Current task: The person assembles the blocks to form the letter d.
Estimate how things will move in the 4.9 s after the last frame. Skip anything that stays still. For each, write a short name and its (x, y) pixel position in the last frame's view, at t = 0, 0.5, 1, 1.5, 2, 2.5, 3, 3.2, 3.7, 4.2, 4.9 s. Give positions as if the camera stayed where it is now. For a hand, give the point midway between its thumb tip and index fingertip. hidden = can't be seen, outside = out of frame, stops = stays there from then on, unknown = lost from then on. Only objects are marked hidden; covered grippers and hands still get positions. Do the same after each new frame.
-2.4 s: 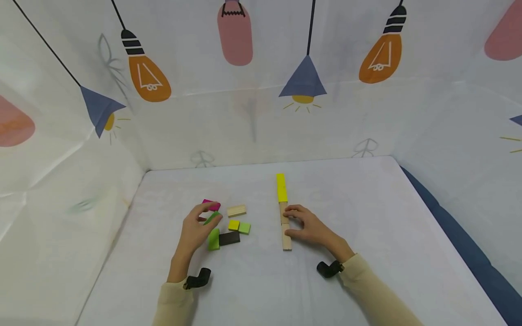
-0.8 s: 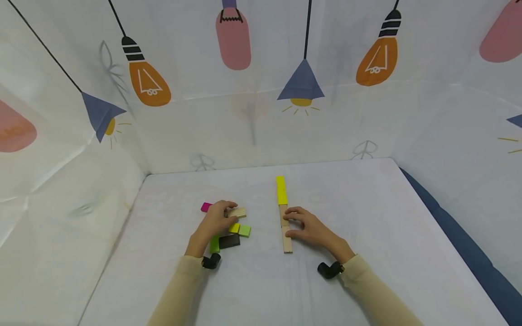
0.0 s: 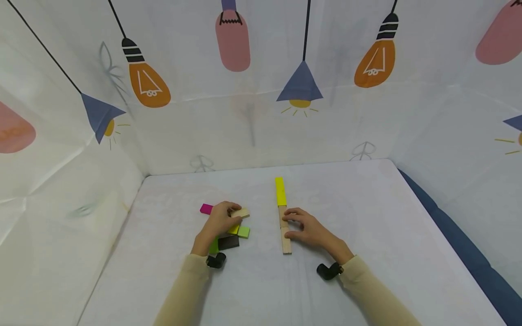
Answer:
plain wooden block: (240, 213) (248, 208) (257, 205) (263, 205) (265, 207) (266, 207) stops
left hand: (241, 216) (248, 210) (259, 206) (264, 206) (266, 208) (268, 209) (270, 208) stops

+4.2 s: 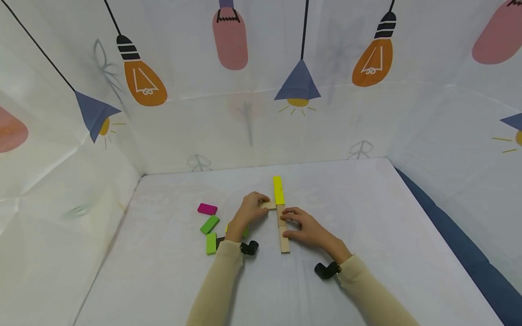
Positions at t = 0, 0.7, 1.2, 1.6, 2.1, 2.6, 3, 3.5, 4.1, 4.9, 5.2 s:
green block: (210, 225) (210, 225) (210, 225) (210, 225) (210, 225) (210, 225) (210, 225) (208, 223) (207, 224) (210, 216) (216, 210)
left hand: (269, 207) (270, 204) (262, 206) (249, 212) (231, 211) (221, 209) (217, 217) (208, 223) (208, 225) (211, 218) (217, 212)

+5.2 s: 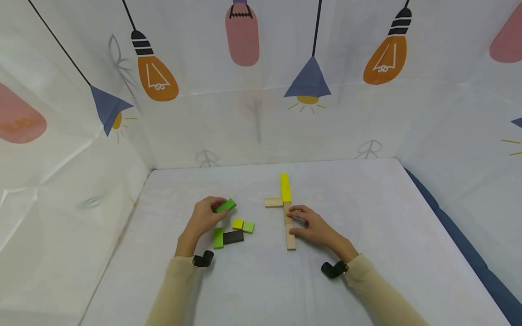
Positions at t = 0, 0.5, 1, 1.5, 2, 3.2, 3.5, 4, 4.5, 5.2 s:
green block: (226, 206) (240, 202) (248, 202) (253, 204) stops
left hand: (225, 208) (240, 203) (248, 204) (254, 205) (255, 208) (257, 207) (257, 207) (254, 206) (247, 213) (258, 226)

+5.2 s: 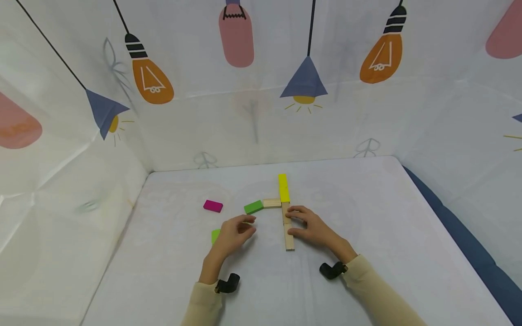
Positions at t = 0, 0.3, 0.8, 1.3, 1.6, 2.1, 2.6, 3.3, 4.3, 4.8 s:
dark brown block: (231, 238) (231, 238) (231, 238) (231, 238) (231, 238) (231, 238) (231, 238) (225, 236) (229, 225) (233, 218)
long lime green block: (214, 236) (210, 237) (213, 248) (212, 245) (215, 247) (209, 237) (197, 230) (198, 235) stops
left hand: (255, 227) (249, 223) (235, 217) (225, 216) (225, 227) (222, 236) (219, 234) (229, 236) (233, 226) (234, 219)

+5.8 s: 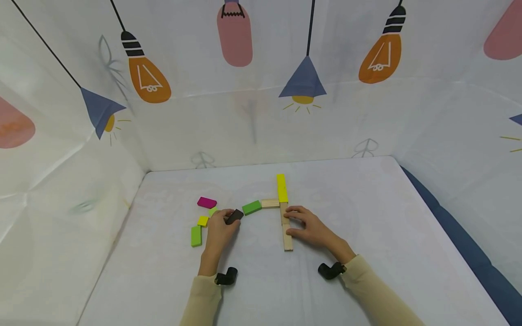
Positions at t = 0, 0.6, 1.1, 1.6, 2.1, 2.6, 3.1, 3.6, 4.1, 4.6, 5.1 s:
left hand: (236, 218) (237, 218) (237, 218) (237, 218) (237, 218) (233, 210) (224, 206) (211, 204) (206, 202) (208, 205) (206, 207)

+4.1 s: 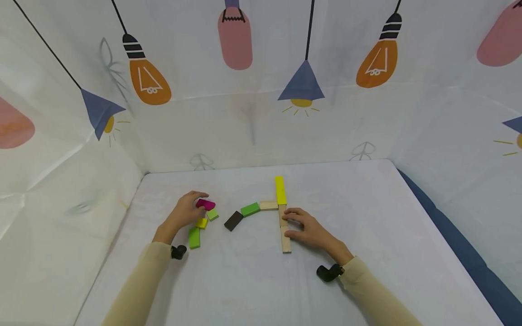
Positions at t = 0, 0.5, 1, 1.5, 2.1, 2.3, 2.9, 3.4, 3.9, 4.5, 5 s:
magenta block: (206, 205) (205, 205) (204, 206) (203, 205) (208, 207) (210, 210) (218, 222) (221, 227) (222, 231) (219, 234) (220, 236)
left hand: (205, 204) (207, 206) (205, 208) (204, 208) (209, 210) (210, 214) (218, 226) (222, 232) (222, 235) stops

